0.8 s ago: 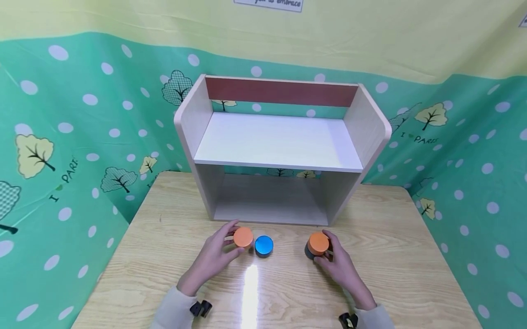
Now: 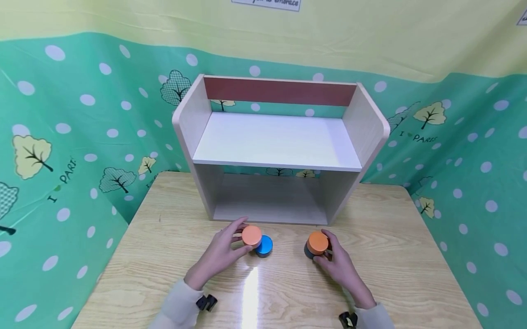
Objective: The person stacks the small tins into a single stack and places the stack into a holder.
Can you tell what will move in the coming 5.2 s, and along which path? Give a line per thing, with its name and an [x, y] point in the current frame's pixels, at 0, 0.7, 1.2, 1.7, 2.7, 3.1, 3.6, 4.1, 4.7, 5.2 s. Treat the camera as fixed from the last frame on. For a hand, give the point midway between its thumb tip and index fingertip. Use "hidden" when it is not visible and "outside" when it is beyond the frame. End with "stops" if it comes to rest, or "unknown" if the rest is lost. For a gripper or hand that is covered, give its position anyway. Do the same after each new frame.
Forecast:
orange round tin: [252, 237] [260, 236] [269, 234] [281, 234] [304, 232] [313, 232] [319, 236] stops
left hand: [247, 235] [256, 233] [266, 232] [279, 231] [303, 229] [311, 230] [318, 232] [320, 233] [321, 234] [300, 229]

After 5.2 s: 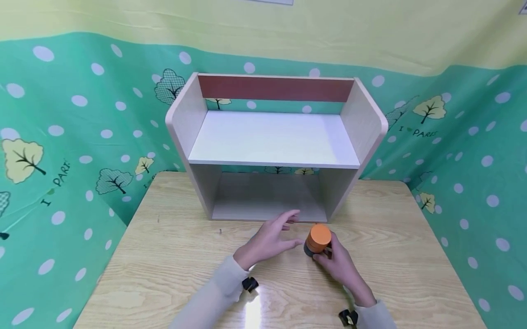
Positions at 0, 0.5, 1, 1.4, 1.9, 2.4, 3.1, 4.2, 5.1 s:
left hand: [299, 228] [278, 229] [264, 234] [259, 238] [257, 240] [258, 242] [258, 242] [261, 236] [265, 232]

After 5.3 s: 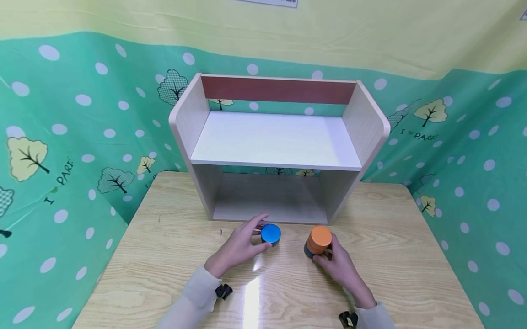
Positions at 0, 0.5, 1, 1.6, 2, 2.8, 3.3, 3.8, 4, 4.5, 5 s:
blue round tin: [271, 235] [273, 234] [276, 233] [279, 231] [284, 228] [298, 225] [307, 224] [319, 227] [322, 229] stops
left hand: [267, 232] [269, 231] [273, 229] [277, 228] [282, 225] [296, 221] [307, 221] [320, 223] [322, 225] [327, 228] [326, 230]

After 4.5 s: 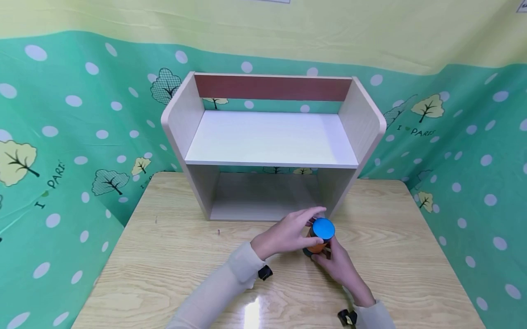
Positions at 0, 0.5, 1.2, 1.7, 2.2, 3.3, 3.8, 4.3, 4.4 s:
left hand: [324, 227] [323, 228] [304, 230] [302, 234] [304, 239] [309, 242] [309, 242] [305, 240] [304, 240]

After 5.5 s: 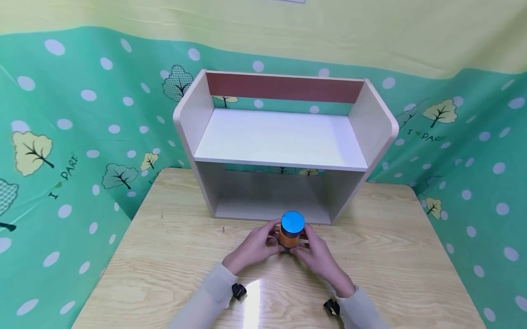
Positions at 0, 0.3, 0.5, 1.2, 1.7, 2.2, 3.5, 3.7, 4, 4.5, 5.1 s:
orange round tin: [290, 235] [285, 234] [282, 232] [280, 222] [281, 218] [282, 211] [282, 184] [283, 179] [285, 171] [286, 157] [289, 140]
blue round tin: [292, 224] [287, 223] [284, 221] [281, 209] [283, 204] [284, 197] [286, 166] [286, 161] [288, 151] [290, 134] [294, 116]
orange round tin: [288, 242] [283, 241] [281, 240] [278, 230] [279, 226] [280, 220] [281, 197] [281, 192] [282, 185] [284, 172] [286, 157]
blue round tin: [287, 249] [281, 248] [280, 247] [277, 237] [278, 235] [279, 230] [278, 208] [279, 205] [280, 198] [282, 186] [284, 172]
left hand: [283, 237] [277, 235] [274, 235] [271, 226] [271, 222] [272, 216] [269, 193] [269, 189] [270, 182] [273, 170] [275, 154]
right hand: [290, 239] [286, 237] [284, 235] [281, 226] [282, 224] [284, 218] [285, 196] [286, 192] [288, 186] [291, 173] [293, 157]

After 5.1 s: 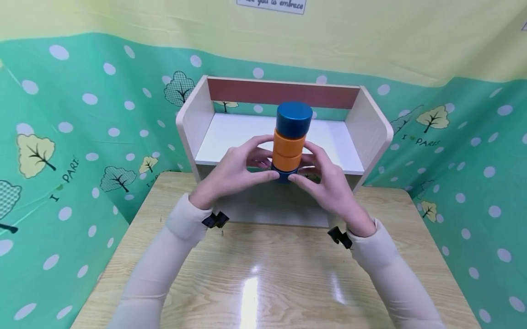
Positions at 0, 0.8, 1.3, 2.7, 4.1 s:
orange round tin: [289, 143] [288, 133] [288, 130] [286, 120] [287, 109]
blue round tin: [293, 120] [291, 109] [292, 107] [289, 97] [290, 89]
orange round tin: [286, 160] [286, 149] [286, 146] [284, 136] [285, 126]
blue round tin: [284, 175] [284, 164] [284, 161] [282, 150] [283, 139]
left hand: [275, 157] [276, 146] [276, 143] [270, 138] [271, 143]
right hand: [292, 160] [291, 148] [291, 145] [295, 141] [292, 147]

